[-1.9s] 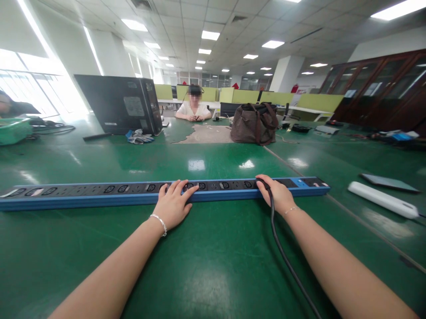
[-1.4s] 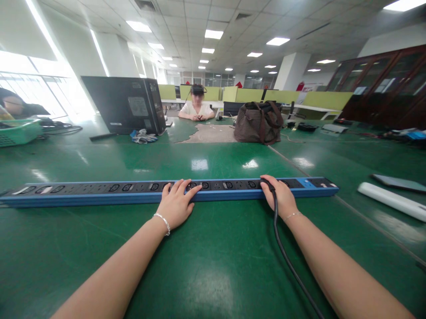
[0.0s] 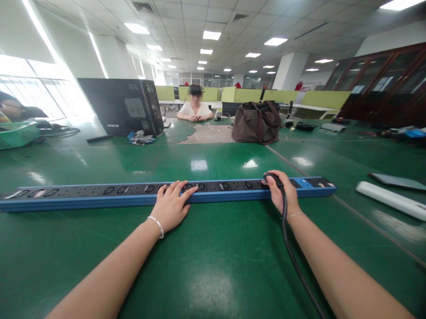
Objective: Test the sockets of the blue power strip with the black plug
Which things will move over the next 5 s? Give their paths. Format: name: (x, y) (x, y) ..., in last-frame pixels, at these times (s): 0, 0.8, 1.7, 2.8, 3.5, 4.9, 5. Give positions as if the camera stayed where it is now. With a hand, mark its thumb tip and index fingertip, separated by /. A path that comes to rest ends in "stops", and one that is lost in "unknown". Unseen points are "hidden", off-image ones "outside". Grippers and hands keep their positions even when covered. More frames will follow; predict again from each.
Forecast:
black plug with cable: (271, 177) (304, 178) (297, 181) (297, 182) (297, 181) (312, 175) (320, 175)
right hand: (269, 178)/(268, 173) (302, 177)/(298, 174) (292, 182)/(289, 178) (295, 184)/(294, 175) (297, 185)/(296, 177) (317, 177)/(309, 185) (328, 177)/(318, 186)

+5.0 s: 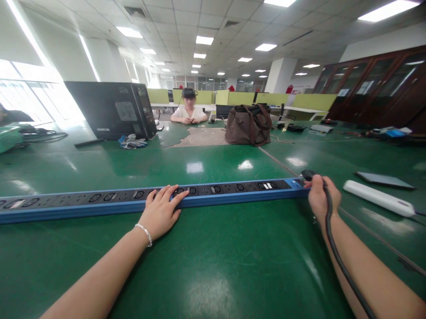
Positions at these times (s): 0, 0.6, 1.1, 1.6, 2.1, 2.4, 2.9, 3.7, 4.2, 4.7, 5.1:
black plug with cable: (309, 175) (298, 180) (299, 181) (297, 181) (296, 181) (297, 181) (297, 182) (297, 181) (297, 182) (314, 173) (318, 177)
right hand: (316, 177)/(307, 186) (300, 180)/(300, 186) (298, 182)/(299, 180) (298, 183)/(296, 178) (299, 184)/(296, 177) (298, 185)/(296, 178) (299, 185)/(297, 177) (296, 183)/(300, 179) (297, 182)/(298, 182) (321, 177)/(318, 175) (324, 179)/(324, 174)

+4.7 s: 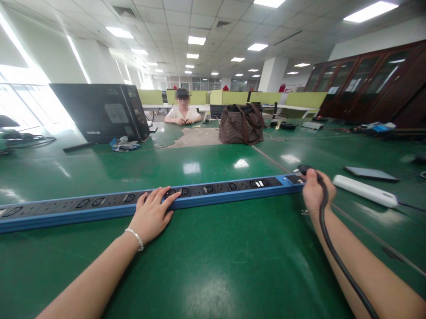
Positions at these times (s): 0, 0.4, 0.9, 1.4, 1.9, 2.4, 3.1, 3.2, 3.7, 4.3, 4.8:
black plug with cable: (304, 169) (307, 173) (281, 176) (280, 176) (278, 179) (277, 179) (278, 179) (278, 179) (278, 180) (289, 173) (251, 179)
right hand: (310, 172)/(307, 171) (312, 174)/(313, 169) (284, 177)/(283, 171) (281, 177)/(281, 171) (278, 181)/(277, 174) (276, 181)/(276, 175) (278, 181)/(276, 175) (278, 181)/(277, 175) (278, 180)/(277, 178) (295, 174)/(293, 173) (254, 181)/(251, 174)

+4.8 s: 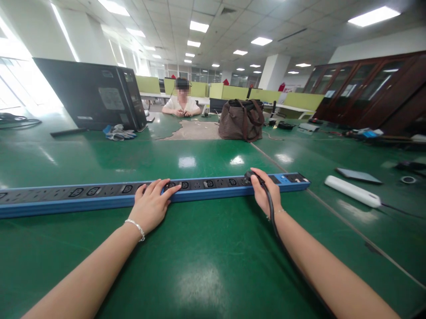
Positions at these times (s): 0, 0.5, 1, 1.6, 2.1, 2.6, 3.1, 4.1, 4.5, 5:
black plug with cable: (251, 175) (248, 177) (246, 180) (246, 179) (246, 179) (247, 179) (263, 171) (241, 176) (201, 181) (201, 178)
right hand: (253, 177)/(251, 170) (249, 178)/(248, 172) (245, 182)/(242, 174) (245, 182)/(242, 175) (244, 181)/(242, 175) (244, 180)/(244, 177) (268, 168)/(264, 168) (242, 176)/(240, 170) (199, 180)/(198, 175) (197, 178)/(198, 174)

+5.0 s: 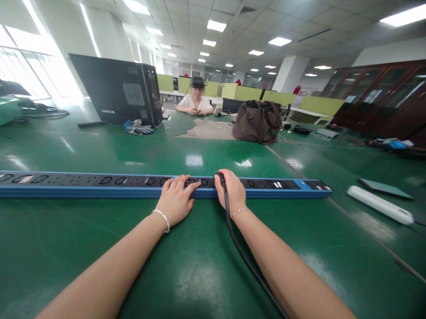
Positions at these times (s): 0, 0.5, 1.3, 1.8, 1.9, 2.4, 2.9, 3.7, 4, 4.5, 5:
right hand: (217, 176)/(217, 173) (214, 177)/(216, 174) (214, 182)/(214, 177) (214, 181)/(215, 182) (215, 182)/(215, 182) (215, 182)/(215, 179) stops

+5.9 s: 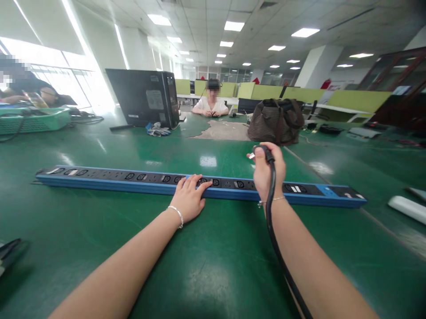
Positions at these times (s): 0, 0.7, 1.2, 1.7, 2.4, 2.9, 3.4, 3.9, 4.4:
black plug with cable: (222, 181) (210, 181) (188, 170) (187, 175) (191, 179) stops
left hand: (203, 198)/(210, 182) (216, 185)/(210, 185) (188, 173)/(185, 174) (187, 176)/(180, 180) (192, 182)/(191, 173) (191, 183)/(192, 173) (197, 181)/(192, 175) (196, 180)/(193, 176) (196, 177)/(192, 177)

